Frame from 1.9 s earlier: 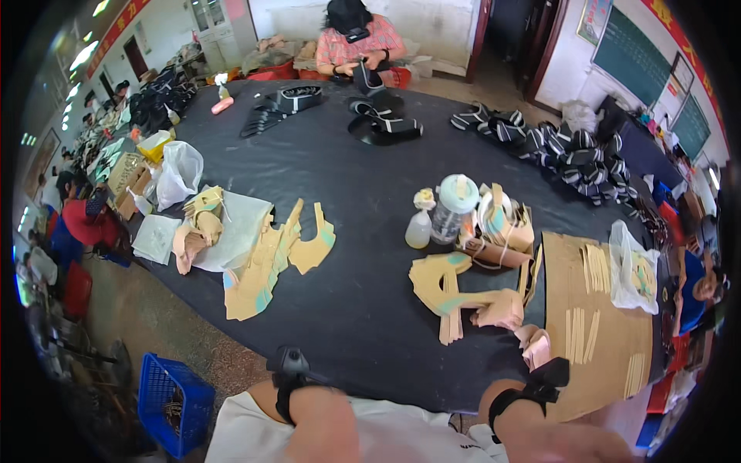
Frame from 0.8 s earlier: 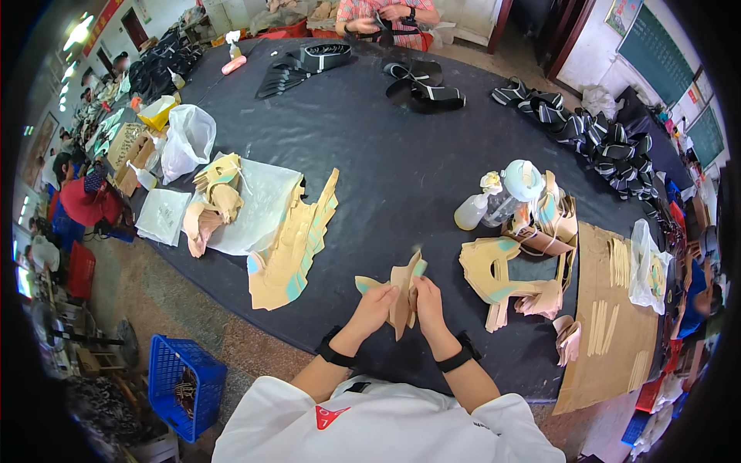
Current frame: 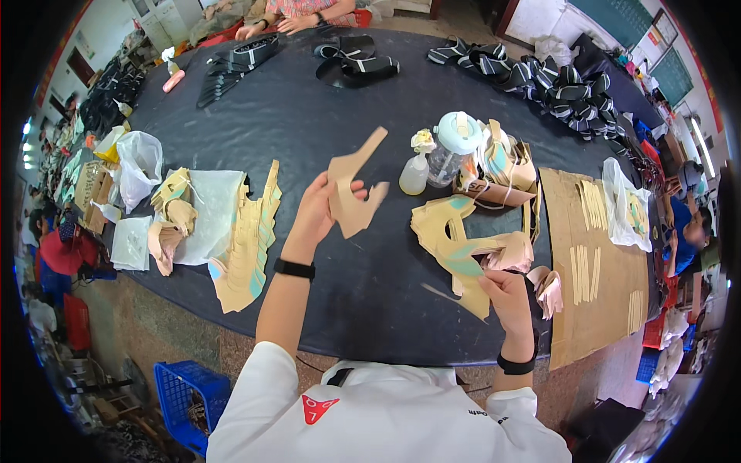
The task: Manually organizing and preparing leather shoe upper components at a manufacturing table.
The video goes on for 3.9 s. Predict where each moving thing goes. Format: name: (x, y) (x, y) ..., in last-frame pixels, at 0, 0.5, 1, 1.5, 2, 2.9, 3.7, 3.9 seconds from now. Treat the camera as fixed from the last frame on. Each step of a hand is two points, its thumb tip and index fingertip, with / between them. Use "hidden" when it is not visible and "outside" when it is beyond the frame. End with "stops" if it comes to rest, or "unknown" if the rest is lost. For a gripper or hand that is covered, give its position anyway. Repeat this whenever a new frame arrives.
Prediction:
tan U-shaped leather upper piece: (470, 292) (397, 266) (368, 324) (350, 321) stops
narrow tan leather strip: hidden hidden hidden (606, 272) (588, 272) (549, 297) (348, 285) (350, 281)
narrow tan leather strip: hidden hidden hidden (602, 270) (584, 271) (535, 321) (441, 294) (432, 303)
left hand: (334, 179)/(346, 169) (374, 269)/(372, 256) (346, 291)/(351, 272) (307, 291)/(294, 272) (408, 314)/(402, 295) (527, 301)/(529, 295) (346, 289)/(349, 295) (352, 281)/(359, 282)
right hand: (480, 279)/(475, 281) (404, 293)/(403, 282) (387, 301)/(380, 300) (551, 292)/(551, 289) (588, 276)/(591, 278) (538, 308)/(536, 307) (418, 318)/(427, 305) (379, 320)/(380, 305)

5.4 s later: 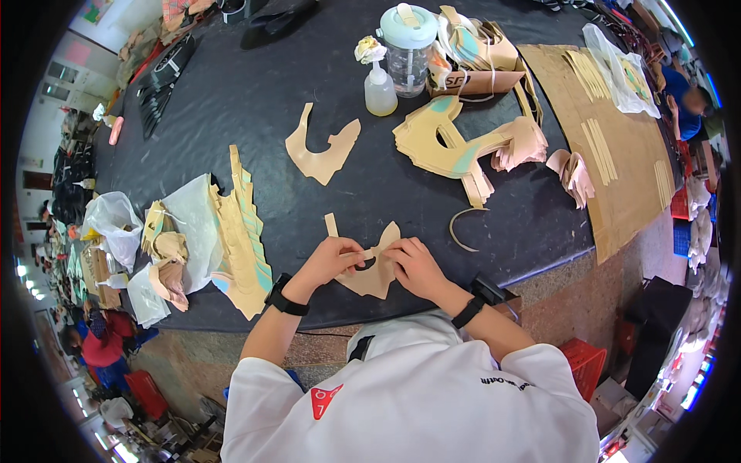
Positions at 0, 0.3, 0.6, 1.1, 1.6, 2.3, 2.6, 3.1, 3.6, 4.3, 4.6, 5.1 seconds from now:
tan U-shaped leather upper piece: (320, 164) (320, 164) (320, 164) (320, 164) (320, 164) (309, 165) (315, 161) (400, 221) (462, 231) (462, 231) (473, 267) (463, 265)
narrow tan leather strip: (368, 253) (370, 251) (371, 251) (370, 250) (337, 250) (354, 249) stops
narrow tan leather strip: (453, 225) (453, 225) (453, 225) (453, 225) (453, 225) (452, 221) (455, 221) (510, 233) (479, 269) (468, 261) (466, 242) (467, 239)
left hand: (363, 256)/(364, 256) (369, 252)/(366, 257) (368, 253)/(364, 256) (371, 249)/(364, 254) (286, 244)/(277, 243) (335, 172)/(334, 166) (343, 167)/(342, 166) (427, 238)/(426, 231) (482, 241)/(481, 243) (474, 269)/(473, 260) (469, 243)/(464, 245) (464, 236)/(457, 238)
right hand: (398, 266)/(387, 255) (397, 266)/(387, 255) (397, 266)/(387, 254) (383, 269)/(377, 254) (391, 275)/(382, 257) (470, 232)/(473, 224) (456, 237)/(460, 229) (524, 230)/(513, 222) (493, 275)/(484, 272) (476, 259)/(475, 254) (484, 256)/(487, 247) (474, 267)/(479, 251)

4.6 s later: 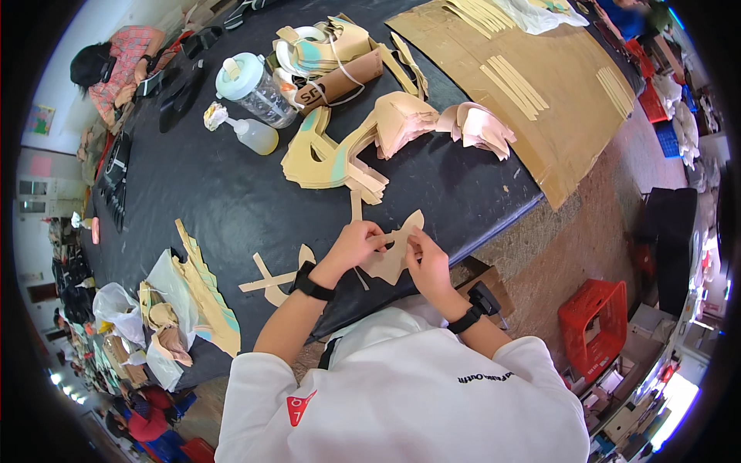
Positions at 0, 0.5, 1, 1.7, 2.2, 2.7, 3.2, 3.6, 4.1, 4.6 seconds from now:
tan U-shaped leather upper piece: (388, 264) (382, 264) (381, 263) (382, 263) (391, 257) (367, 268) (378, 285) (387, 286) stops
narrow tan leather strip: (384, 240) (388, 234) (391, 233) (362, 230) (365, 235) (354, 235) (327, 233) (333, 237) stops
pink curved leather heel piece: hidden hidden hidden (479, 128) (478, 117) (419, 189) (402, 179) (405, 202) stops
left hand: (387, 239)/(384, 242) (386, 233)/(382, 236) (392, 232)/(385, 236) (338, 242)/(323, 226) (388, 281)/(391, 263) (391, 281)/(388, 275) (364, 235)/(354, 226) (381, 234)/(381, 233) stops
right hand: (407, 247)/(409, 237) (402, 261)/(401, 243) (399, 253)/(398, 234) (471, 151)/(478, 136) (488, 139)/(483, 118) (425, 216)/(428, 199) (402, 210)/(391, 198) (416, 237)/(398, 222) (419, 236)/(398, 221) (412, 241)/(391, 220)

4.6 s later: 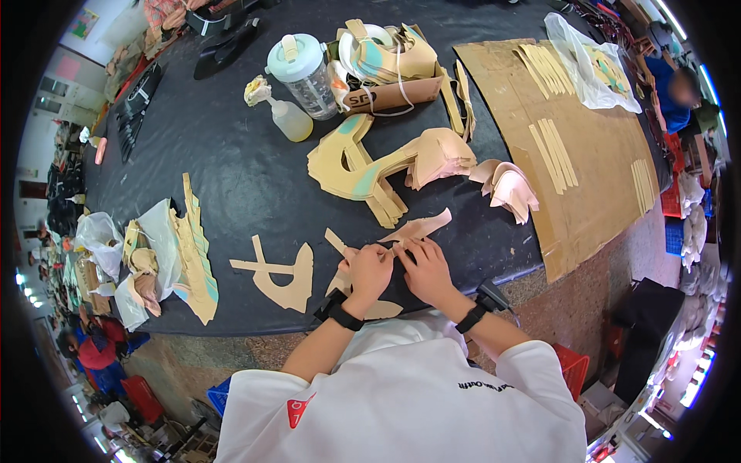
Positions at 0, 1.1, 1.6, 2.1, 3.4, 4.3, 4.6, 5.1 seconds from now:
tan U-shaped leather upper piece: (380, 308) (369, 286) (336, 174) (349, 181) (299, 181) stops
narrow tan leather strip: (263, 266) (263, 266) (263, 266) (263, 266) (275, 268) (252, 247) (261, 245) (304, 264)
narrow tan leather strip: (338, 243) (353, 254) (383, 201) hidden hidden hidden hidden hidden
pink curved leather heel piece: (418, 228) (420, 218) (439, 153) stops
pink curved leather heel piece: hidden hidden hidden hidden (299, 195) (291, 205) (291, 138) (315, 216)
left hand: (390, 253)/(387, 255) (355, 293)/(362, 283) (330, 153)/(338, 140) (336, 162)/(334, 146) (269, 243)/(264, 241) (299, 239)/(295, 235) (297, 233)/(294, 229) (295, 239)/(299, 244)
right hand: (411, 270)/(399, 246) (417, 237)/(413, 228) (431, 128)/(428, 128) (374, 218)/(379, 209) (326, 222)/(318, 207) (300, 203)/(303, 202) (299, 158)/(294, 150) (324, 241)/(311, 230)

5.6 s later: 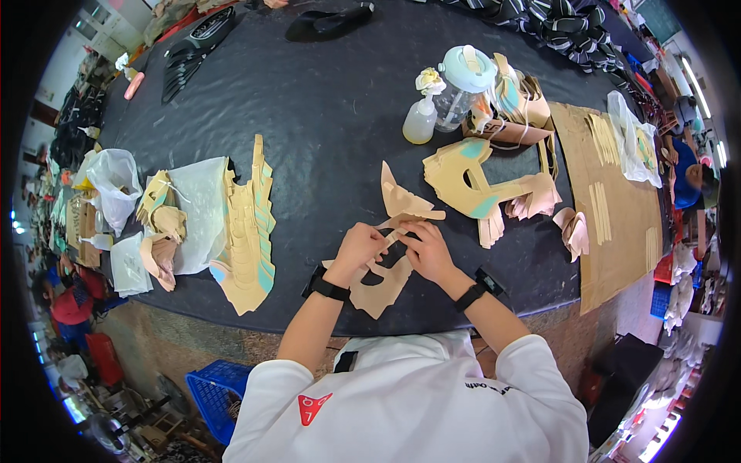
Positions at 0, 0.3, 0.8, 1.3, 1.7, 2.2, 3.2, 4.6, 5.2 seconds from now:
tan U-shaped leather upper piece: (375, 297) (375, 297) (375, 297) (354, 287) (397, 284) (463, 197) (460, 189) stops
narrow tan leather strip: (373, 269) (373, 269) (373, 269) (357, 258) (411, 245) (482, 226) hidden hidden hidden
pink curved leather heel piece: (411, 218) (410, 220) (411, 220) (404, 218) (458, 215) (536, 195) stops
tan U-shaped leather upper piece: hidden hidden hidden hidden hidden hidden (253, 293) (338, 284) (337, 289)
tan U-shaped leather upper piece: hidden hidden hidden hidden hidden hidden hidden (511, 279) (468, 291)
left hand: (386, 242)/(383, 246) (385, 241)/(384, 246) (390, 237)/(385, 245) (392, 291)/(393, 279) (398, 280)/(404, 275) (452, 168)/(456, 155) (273, 265)/(257, 265) (328, 232)/(321, 218) (394, 291)/(386, 260)
right hand: (410, 250)/(400, 235) (410, 250)/(400, 235) (406, 250)/(394, 235) (406, 233)/(398, 223) (441, 251)/(452, 244) (537, 176)/(537, 171) (389, 298)/(388, 295) (491, 285)/(514, 262) (426, 292)/(440, 265)

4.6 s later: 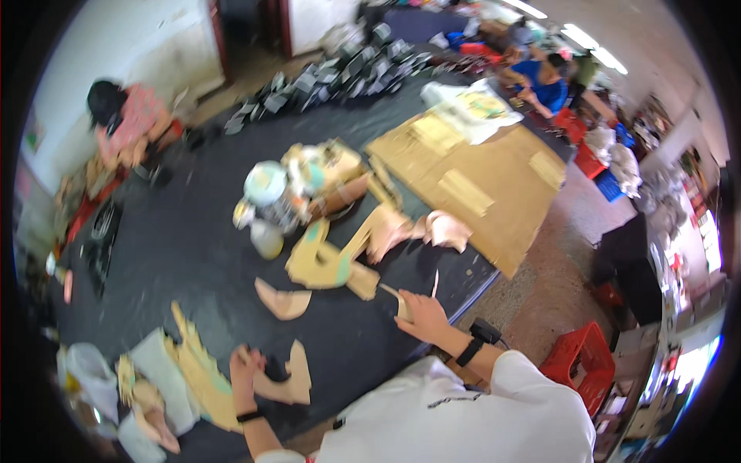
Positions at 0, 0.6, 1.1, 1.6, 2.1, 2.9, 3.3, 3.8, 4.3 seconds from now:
tan U-shaped leather upper piece: (408, 306) (384, 337) (374, 333) (361, 349) (377, 348) (380, 347) (373, 351) stops
narrow tan leather strip: hidden (458, 199) (458, 199) (458, 199) (446, 190) (376, 328) (368, 327) stops
left hand: (257, 354)/(249, 346) (330, 370)/(307, 352) (320, 369)/(294, 353) (344, 343)/(328, 324) (351, 339)/(326, 322) (372, 327)/(373, 324) (364, 332)/(362, 332) stops
right hand: (397, 320)/(403, 292) (354, 357)/(348, 331) (371, 347)/(350, 333) (373, 335)/(363, 327) (447, 204)/(447, 197) (381, 329)/(379, 331) (387, 335)/(378, 326) stops

